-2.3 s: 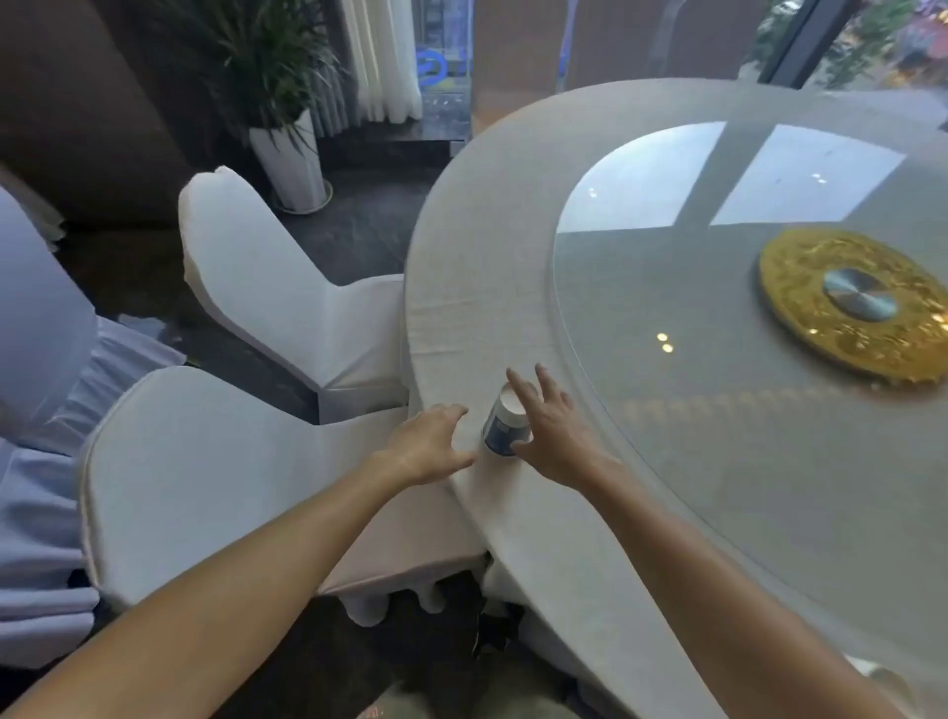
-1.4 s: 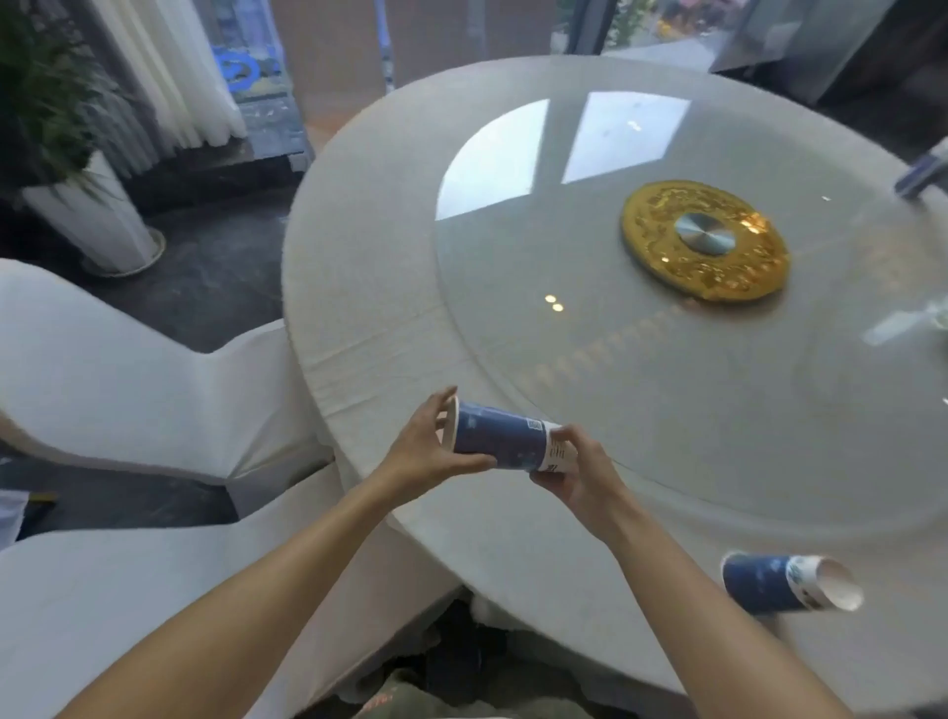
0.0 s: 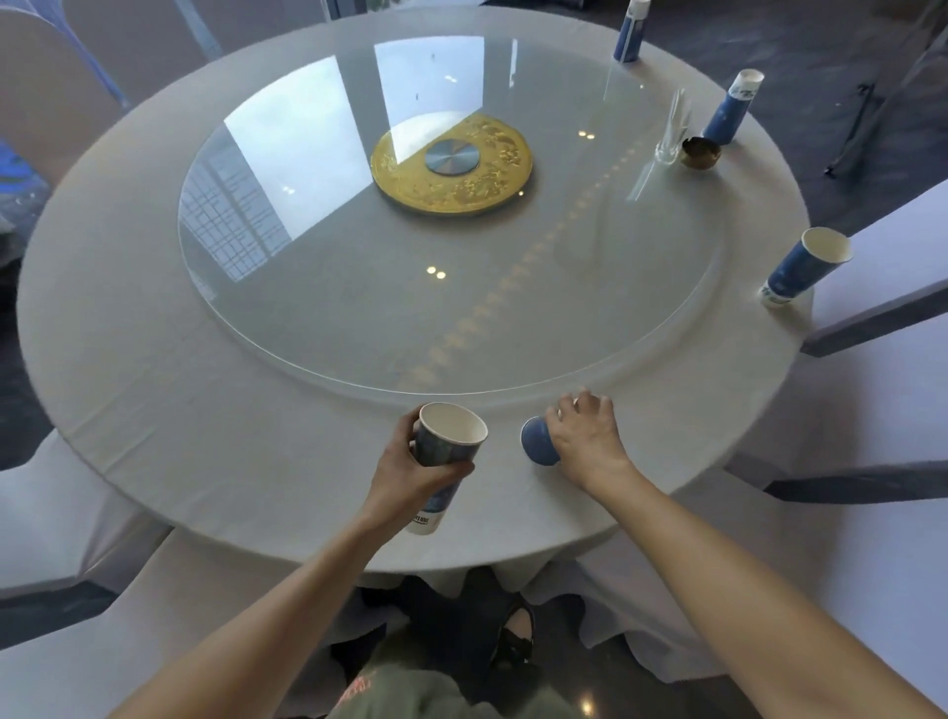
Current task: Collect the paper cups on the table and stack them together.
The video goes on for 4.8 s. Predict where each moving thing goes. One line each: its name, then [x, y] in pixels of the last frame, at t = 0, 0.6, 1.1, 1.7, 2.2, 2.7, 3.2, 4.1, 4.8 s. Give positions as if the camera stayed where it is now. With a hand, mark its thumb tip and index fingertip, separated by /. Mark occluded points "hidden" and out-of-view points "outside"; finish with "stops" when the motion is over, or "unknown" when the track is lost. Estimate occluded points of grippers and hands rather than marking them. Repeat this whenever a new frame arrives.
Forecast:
blue paper cup: [440, 467] [496, 449] [559, 496] [679, 566] [740, 615] [708, 560] [688, 546] [853, 539] outside
blue paper cup: [544, 439] [598, 433] [686, 446] [813, 542] [822, 590] [758, 540] [718, 523] [928, 532] outside
crumpled white tissue: hidden hidden hidden hidden [717, 540] [717, 540] [762, 534] [899, 518] hidden
left hand: [469, 470]/[441, 415] [523, 460]/[510, 404] [586, 520]/[582, 456] [716, 590]/[710, 514] [784, 647]/[760, 560] [728, 595]/[710, 531] [706, 566]/[681, 516] [877, 576]/[856, 505] outside
right hand: [579, 446]/[567, 409] [606, 471]/[634, 448] [656, 474]/[691, 468] [750, 553]/[752, 523] [785, 570]/[766, 536] [773, 576]/[779, 544] [711, 557]/[693, 514] [899, 525]/[917, 523] outside

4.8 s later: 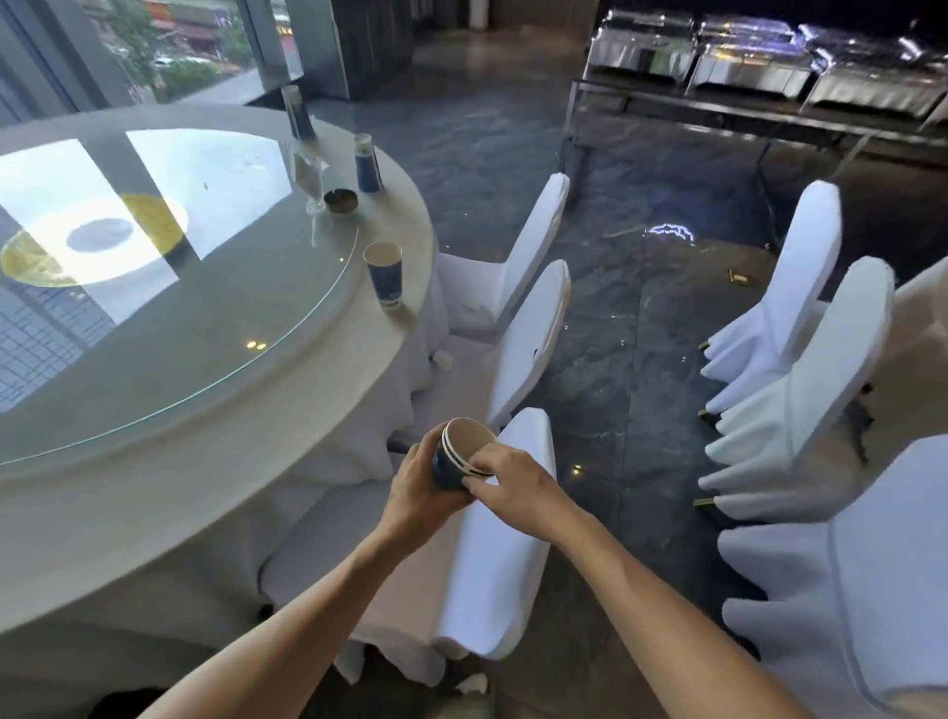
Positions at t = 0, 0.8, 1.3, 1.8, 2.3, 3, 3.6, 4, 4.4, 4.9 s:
blue paper cup: [450, 465] [522, 372] [494, 330] [444, 307] [451, 314] [446, 348] [453, 362] [459, 328] [453, 300] [435, 302]
blue paper cup: [467, 445] [529, 352] [493, 312] [444, 293] [445, 302] [438, 339] [446, 353] [453, 317] [444, 288] [425, 289]
crumpled white tissue: [441, 359] [441, 359] [441, 359] [441, 359] [441, 359] [441, 359] [477, 367] [455, 301] hidden hidden
left hand: [485, 493]/[459, 430] [562, 378]/[519, 339] [522, 333]/[478, 310] [470, 304]/[428, 296] [472, 308]/[431, 307] [459, 336]/[424, 346] [467, 349]/[434, 362] [476, 315]/[436, 325] [472, 289]/[429, 294] [451, 287]/[409, 299]
right hand: [470, 476]/[477, 485] [549, 361]/[544, 367] [527, 298]/[516, 300] [476, 283]/[460, 270] [480, 298]/[451, 283] [466, 342]/[438, 341] [480, 360]/[472, 365] [454, 301]/[460, 297] [454, 289]/[460, 292] [414, 262]/[381, 231]

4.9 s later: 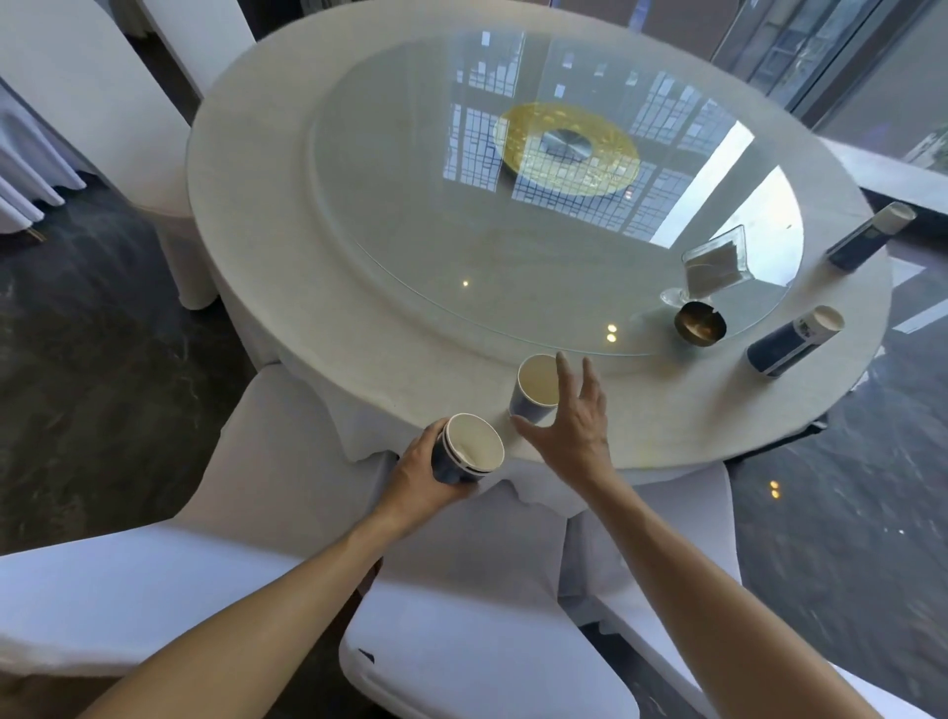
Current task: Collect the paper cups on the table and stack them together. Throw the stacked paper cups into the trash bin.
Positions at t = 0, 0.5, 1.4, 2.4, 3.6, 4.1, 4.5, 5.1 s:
blue paper cup: [452, 463] [441, 446] [635, 463] hidden hidden hidden hidden hidden
blue paper cup: [472, 443] [457, 421] [651, 415] [848, 621] [646, 501] [671, 519] [760, 502] [928, 525]
blue paper cup: [536, 388] [532, 393] [607, 554] [770, 642] [623, 525] [645, 539] [720, 518] [863, 534]
crumpled white tissue: [633, 556] [633, 556] [633, 556] [633, 556] [633, 556] [672, 577] [797, 513] outside
left hand: [482, 486]/[454, 423] [467, 465]/[436, 406] [668, 477]/[622, 413] [831, 709]/[793, 601] [652, 535]/[628, 493] [680, 558]/[653, 509] [761, 545]/[737, 490] [934, 585]/[906, 517]
right hand: [515, 419]/[559, 361] [521, 408]/[550, 363] [593, 550]/[640, 500] [831, 686]/[863, 603] [643, 551]/[639, 513] [687, 581]/[675, 572] [791, 515]/[790, 511] outside

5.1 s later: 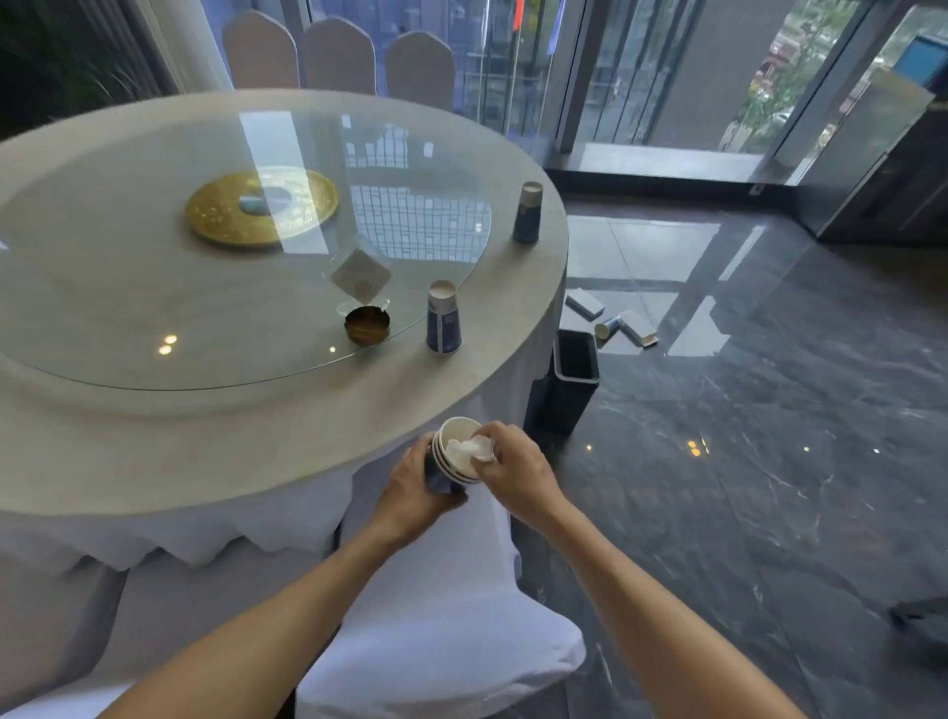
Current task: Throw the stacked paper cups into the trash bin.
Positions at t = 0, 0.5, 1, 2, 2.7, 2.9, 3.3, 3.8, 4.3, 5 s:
blue paper cup: [462, 445] [593, 450] [614, 383] [513, 307] [404, 313] [400, 317] [406, 295] [436, 237] [516, 192] [554, 187]
blue paper cup: [443, 471] [574, 484] [593, 411] [523, 335] [418, 333] [413, 337] [418, 313] [457, 261] [534, 211] hidden
blue paper cup: [443, 317] [443, 317] [443, 317] [443, 317] [443, 317] [443, 317] [448, 319] [500, 295] [550, 258] [570, 225]
crumpled white tissue: [471, 451] [614, 465] hidden hidden hidden hidden hidden hidden hidden hidden
left hand: [469, 498]/[449, 444] [612, 504]/[573, 442] [628, 418]/[592, 377] [547, 331]/[496, 316] [439, 328]/[391, 327] [435, 330]/[387, 331] [440, 308]/[392, 305] [472, 255]/[421, 243] [548, 209]/[507, 204] [585, 201]/[550, 197]
right hand: [480, 461]/[482, 439] [614, 455]/[605, 460] [608, 396]/[612, 423] [533, 294]/[506, 271] [452, 304]/[408, 279] [451, 317]/[410, 304] [463, 308]/[446, 297] [530, 298]/[514, 284] [569, 270]/[557, 251] [587, 240]/[575, 229]

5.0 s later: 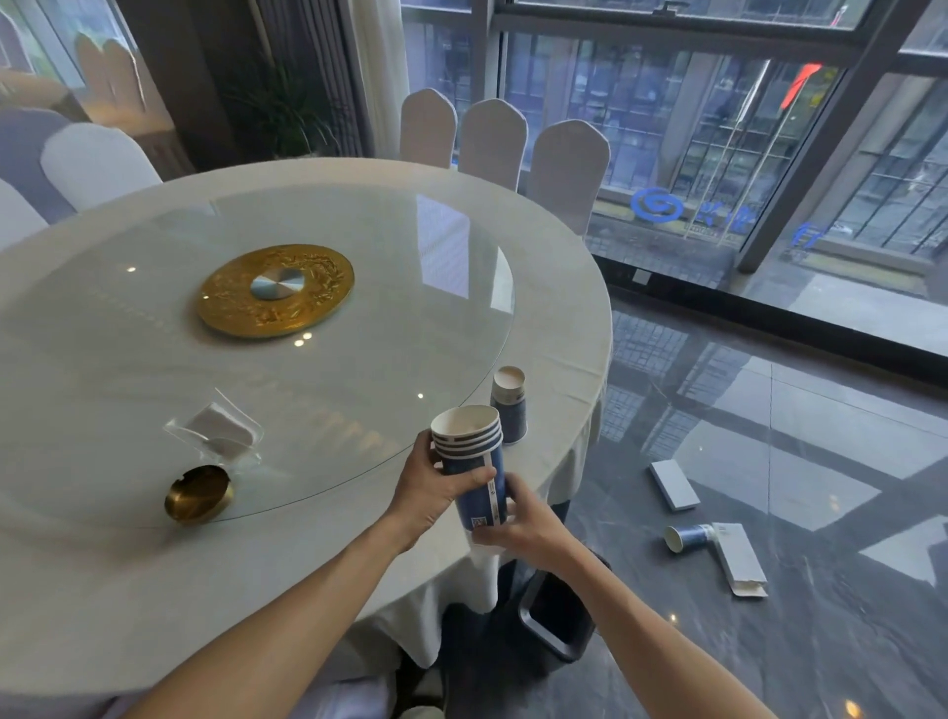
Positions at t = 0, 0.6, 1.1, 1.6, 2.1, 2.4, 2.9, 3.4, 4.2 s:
blue paper cup: [465, 424] [452, 359] [429, 353] [446, 353] [487, 332] [526, 338] [606, 406] [667, 448] [602, 558]
blue paper cup: [477, 489] [449, 400] [433, 384] [450, 383] [499, 362] [537, 369] hidden hidden hidden
blue paper cup: [508, 403] [508, 403] [508, 403] [513, 405] [548, 454] [558, 446] [605, 449] [651, 493] hidden
left hand: [492, 474]/[456, 437] [470, 388]/[437, 366] [454, 374]/[416, 361] [470, 374]/[436, 361] [510, 355]/[477, 334] [548, 364]/[522, 344] [612, 420]/[604, 393] [685, 471]/[667, 437] [604, 572]/[587, 558]
right hand: [473, 538]/[489, 495] [497, 388]/[506, 355] [501, 396]/[475, 348] [525, 404]/[533, 386] [561, 482]/[568, 456] [551, 469]/[568, 449] [590, 476]/[608, 453] [667, 512]/[678, 497] [615, 576]/[604, 563]

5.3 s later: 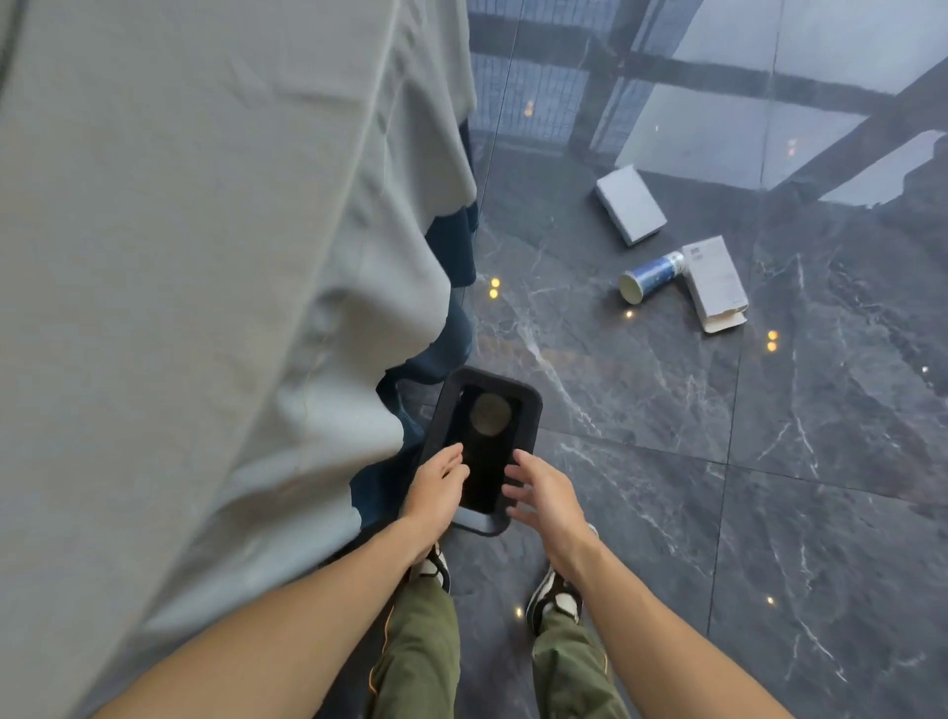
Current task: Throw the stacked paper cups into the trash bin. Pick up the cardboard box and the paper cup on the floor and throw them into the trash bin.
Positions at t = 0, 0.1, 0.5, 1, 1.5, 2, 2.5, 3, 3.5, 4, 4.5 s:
plain white cardboard box: [630, 205] [630, 205] [630, 205] [630, 205] [630, 205] [630, 205] [630, 205] [630, 202] [649, 195] [655, 180] [621, 166]
white cardboard box with open flap: [714, 283] [714, 283] [714, 283] [714, 283] [714, 283] [714, 283] [714, 283] [708, 274] [718, 265] [684, 198] [648, 173]
left hand: [460, 468]/[460, 446] [470, 458]/[465, 432] [716, 429]/[636, 354] outside outside/[862, 30] [843, 73]/[763, 77] [709, 186]/[674, 183] [646, 215]/[610, 225] [652, 212]/[625, 205] [667, 180]/[654, 194] [645, 166]/[629, 169]
right hand: [518, 457]/[511, 457] [548, 447]/[533, 451] [836, 426]/[808, 377] outside outside outside [755, 226]/[769, 211] [700, 271]/[725, 265] [724, 251]/[739, 253] [698, 186]/[701, 194] [681, 224]/[678, 224]

